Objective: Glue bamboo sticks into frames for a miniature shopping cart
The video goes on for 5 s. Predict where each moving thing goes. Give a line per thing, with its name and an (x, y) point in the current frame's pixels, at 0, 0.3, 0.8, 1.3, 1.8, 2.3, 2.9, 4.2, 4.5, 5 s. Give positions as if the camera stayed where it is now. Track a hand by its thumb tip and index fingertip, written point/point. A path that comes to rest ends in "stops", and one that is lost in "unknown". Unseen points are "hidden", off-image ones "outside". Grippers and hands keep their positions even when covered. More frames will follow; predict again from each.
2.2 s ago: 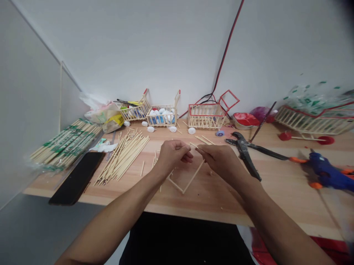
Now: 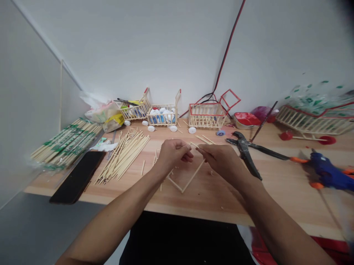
right hand: (201, 150)/(206, 160) (201, 151)/(206, 160) (201, 151)/(206, 161) (201, 151)/(206, 161) (202, 152)/(206, 161) (201, 152)/(206, 161) (201, 151)/(206, 161) (200, 150)/(203, 158) (200, 149)/(196, 146) (203, 149)/(198, 152)

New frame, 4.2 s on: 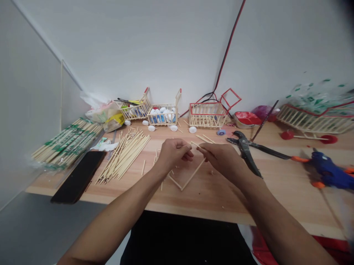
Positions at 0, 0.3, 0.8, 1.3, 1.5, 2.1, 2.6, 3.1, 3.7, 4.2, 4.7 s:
left hand: (191, 147)/(192, 152) (192, 146)/(193, 151) (192, 146)/(193, 151) (191, 147)/(193, 151) (191, 147)/(193, 151) (191, 146)/(193, 151) (192, 146)/(194, 151) (190, 146)/(192, 149) (189, 144)/(191, 148) (189, 143)/(190, 147) (188, 140)/(191, 146)
right hand: (200, 150)/(204, 158) (201, 148)/(197, 145) (203, 148)/(198, 152) (203, 148)/(198, 153) (204, 149)/(197, 153) (202, 149)/(198, 153) (203, 149)/(195, 144) (204, 147)/(201, 154) (206, 146)/(206, 158) stops

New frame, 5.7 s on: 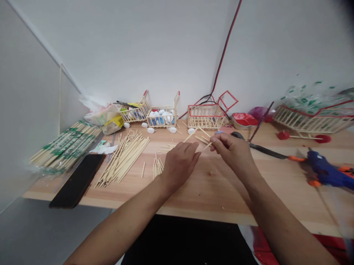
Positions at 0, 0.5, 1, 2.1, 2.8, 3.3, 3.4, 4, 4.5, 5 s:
rectangular bamboo stick frame: (194, 145) (194, 148) (202, 141) (197, 160) (194, 161) (198, 162) stops
left hand: (200, 153)/(199, 145) (176, 134)/(180, 130) (172, 160)/(174, 164) (191, 165)/(194, 170) (180, 161)/(185, 163) (181, 163)/(186, 165) (183, 165)/(187, 167) (190, 169)/(188, 172) (184, 157)/(189, 160) (193, 170)/(192, 174)
right hand: (212, 139)/(213, 148) (215, 137)/(216, 148) (222, 133)/(222, 144) (210, 146)/(215, 156) (209, 148)/(214, 158) (216, 152)/(219, 163) stops

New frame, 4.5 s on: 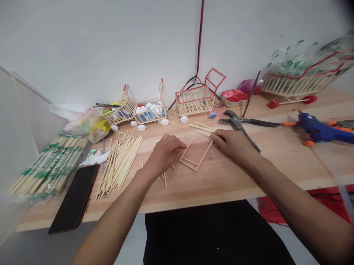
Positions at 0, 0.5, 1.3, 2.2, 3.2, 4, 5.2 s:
rectangular bamboo stick frame: (196, 151) (197, 151) (196, 151) (197, 154) (199, 159) stops
short bamboo stick: (190, 162) (194, 164) (197, 155) (206, 137) (201, 143) (202, 143) (198, 145)
left hand: (181, 148)/(187, 150) (194, 159)/(193, 163) (194, 153)/(197, 156) (206, 143)/(205, 145) (193, 141)/(195, 144) (193, 144)/(197, 146) (194, 145)/(195, 147)
right hand: (212, 136)/(218, 145) (212, 136)/(219, 146) (212, 136)/(218, 144) (211, 137)/(217, 145) (212, 138)/(217, 143) (216, 140)/(213, 139) (204, 142)/(204, 146)

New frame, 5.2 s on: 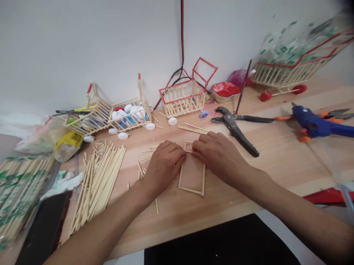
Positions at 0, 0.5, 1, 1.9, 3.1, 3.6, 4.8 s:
left hand: (186, 155)/(188, 157) (186, 155)/(188, 158) (187, 155)/(188, 158) (188, 156)/(192, 154) (204, 174)/(210, 170) (204, 171)/(209, 168) (181, 147)/(187, 146)
right hand: (197, 149)/(198, 153) (199, 148)/(200, 153) (198, 146)/(198, 149) (208, 162)/(206, 157) (212, 147)/(205, 145) (211, 146)/(207, 147) (208, 146)/(207, 149)

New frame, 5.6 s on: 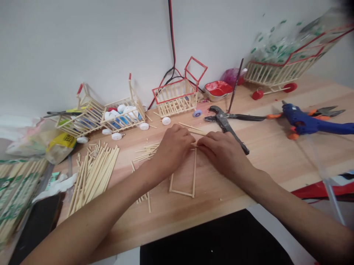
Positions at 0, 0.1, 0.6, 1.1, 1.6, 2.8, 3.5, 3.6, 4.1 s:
rectangular bamboo stick frame: (183, 170) (183, 170) (182, 173) (185, 178) (183, 170) (177, 172) stops
short bamboo stick: (194, 146) (195, 145) (195, 144) (194, 144) (185, 139) (184, 138) (186, 137) (188, 137) (189, 138)
blue hot glue gun: (301, 121) (301, 121) (301, 121) (301, 121) (301, 121) (301, 121) (301, 121) (301, 121) outside
left hand: (194, 144)/(194, 146) (195, 143)/(193, 147) (189, 144)/(190, 148) (184, 147)/(186, 151) (176, 145)/(185, 150) (176, 147)/(177, 156) (181, 145)/(179, 157) (181, 145)/(180, 156) (181, 146)/(182, 150)
right hand: (200, 145)/(201, 149) (199, 145)/(201, 149) (209, 156)/(206, 162) (190, 161)/(196, 168) (186, 154)/(189, 161) (187, 152)/(184, 150) (318, 125)/(313, 117) (314, 126)/(311, 115) (341, 115)/(325, 121)

